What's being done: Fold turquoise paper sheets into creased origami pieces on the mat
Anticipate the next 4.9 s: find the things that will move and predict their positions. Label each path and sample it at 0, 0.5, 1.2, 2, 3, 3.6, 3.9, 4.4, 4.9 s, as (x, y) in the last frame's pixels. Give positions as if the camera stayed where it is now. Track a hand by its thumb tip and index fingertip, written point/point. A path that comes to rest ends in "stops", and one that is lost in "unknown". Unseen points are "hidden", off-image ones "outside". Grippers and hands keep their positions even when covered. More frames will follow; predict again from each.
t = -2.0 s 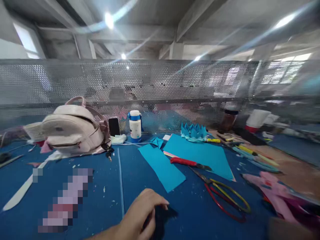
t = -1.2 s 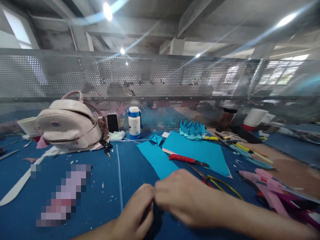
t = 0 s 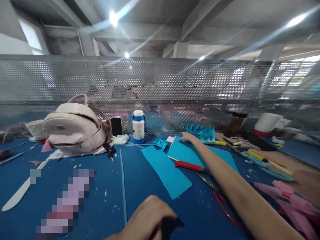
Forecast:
turquoise paper sheet: (189, 153) (189, 154) (189, 154) (200, 139) (193, 179) (179, 210) (174, 207) (172, 213) (183, 220)
turquoise paper sheet: hidden hidden hidden hidden hidden hidden hidden (194, 160) (193, 154)
left hand: (168, 222)/(178, 221) (166, 223)/(179, 224) (168, 194)/(180, 192) (170, 197)/(180, 197) (161, 141)/(153, 135) (150, 178)/(150, 174) (140, 179)/(144, 178) (141, 182)/(143, 176) (143, 192)/(150, 190)

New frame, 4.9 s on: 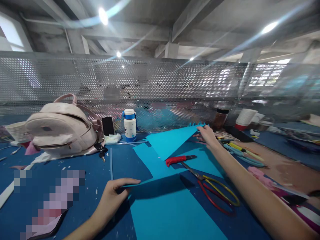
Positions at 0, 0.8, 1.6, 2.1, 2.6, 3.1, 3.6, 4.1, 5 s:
turquoise paper sheet: (170, 207) (170, 210) (167, 210) (167, 208) (166, 208) (167, 213) (165, 214) (162, 230) (157, 206)
narrow turquoise paper strip: (153, 162) (153, 162) hidden hidden (156, 163) (161, 115) (169, 138) stops
long translucent glue stick: (111, 165) (111, 165) (111, 165) (111, 165) (111, 165) (111, 165) (111, 165) (125, 170) (128, 144)
left hand: (133, 185)/(140, 183) (130, 191)/(141, 189) (129, 191)/(140, 189) (132, 185)/(139, 187) (131, 186)/(139, 187) (132, 186)/(139, 188) (127, 194)/(137, 195) (127, 212)/(141, 213) (125, 173)/(127, 171)

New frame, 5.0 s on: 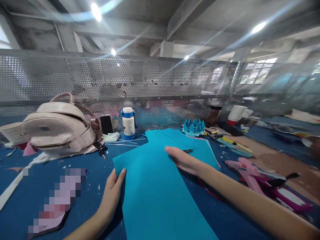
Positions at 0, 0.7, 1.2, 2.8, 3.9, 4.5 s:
turquoise paper sheet: (158, 195) (171, 200) (156, 192) (164, 184) (159, 200) (164, 209)
white and blue bottle: (129, 123) (129, 123) (127, 122) (9, 158) (34, 164) (34, 164)
left hand: (127, 167)/(129, 166) (132, 173)/(137, 164) (128, 171)/(132, 158) (131, 168)/(133, 159) (130, 167)/(131, 159) (131, 163)/(131, 161)
right hand: (163, 148)/(159, 155) (165, 157)/(159, 148) (123, 128)/(131, 117) outside/(12, 148) (200, 177)/(190, 171) (186, 168)/(180, 156)

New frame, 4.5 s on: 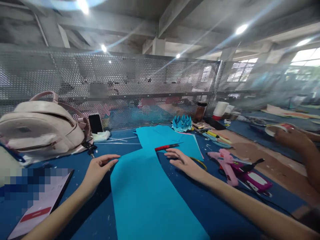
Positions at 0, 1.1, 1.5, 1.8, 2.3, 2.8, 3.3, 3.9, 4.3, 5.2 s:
turquoise paper sheet: (149, 199) (150, 202) (145, 207) (142, 193) (141, 195) (141, 196) (142, 193) (142, 193) (142, 193) (142, 191)
left hand: (118, 159)/(119, 157) (118, 174)/(133, 167) (136, 192)/(140, 170) (136, 192)/(140, 169) (133, 189)/(139, 169) (133, 188)/(139, 169) (135, 206)/(139, 171) (135, 207)/(140, 172) unknown
right hand: (170, 160)/(166, 150) (163, 194)/(144, 189) (161, 205)/(143, 202) (161, 205)/(144, 199) (156, 200)/(144, 201) (155, 201)/(143, 203) (156, 210)/(147, 212) (154, 211)/(145, 212) (155, 211)/(145, 213) (156, 214)/(145, 213)

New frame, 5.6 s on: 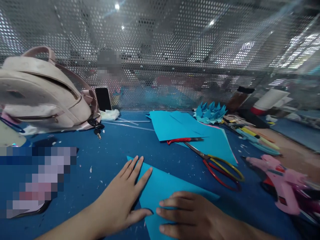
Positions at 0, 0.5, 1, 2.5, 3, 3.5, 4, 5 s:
turquoise paper sheet: (160, 193) (160, 189) (159, 200) (159, 200) (159, 200) (160, 202) (160, 199) (157, 193)
left hand: (150, 213)/(154, 169) (152, 204)/(152, 163) (154, 198)/(155, 163) (153, 199)/(147, 161) (153, 199)/(147, 161) (149, 200)/(148, 162) (149, 201)/(151, 165) (148, 201)/(150, 164)
right hand: outside/(162, 230) outside/(160, 231) (172, 216)/(158, 183) (173, 210)/(160, 183) (173, 210)/(160, 183) (174, 212)/(160, 185) (174, 214)/(160, 186) (175, 209)/(162, 189)

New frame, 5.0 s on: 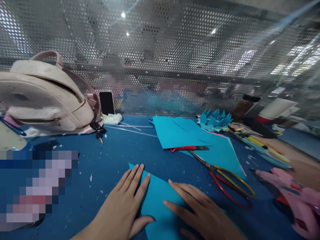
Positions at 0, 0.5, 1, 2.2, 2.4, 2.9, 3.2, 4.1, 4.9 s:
turquoise paper sheet: (161, 209) (163, 220) (163, 221) (163, 218) (165, 222) (179, 239) (177, 238) outside (165, 234)
left hand: (151, 218)/(154, 176) (146, 205)/(157, 180) (147, 205)/(157, 179) (154, 233)/(157, 205) (152, 229)/(156, 206) (151, 230)/(157, 206) (151, 232)/(157, 206) (140, 176)/(143, 178) (135, 173)/(144, 178)
right hand: (181, 229)/(167, 204) (182, 230)/(166, 207) (182, 229)/(167, 209) (182, 230)/(165, 209) (177, 225)/(162, 195) (143, 194)/(136, 169) (140, 188)/(131, 170) (148, 200)/(153, 191) (150, 189)/(157, 202)

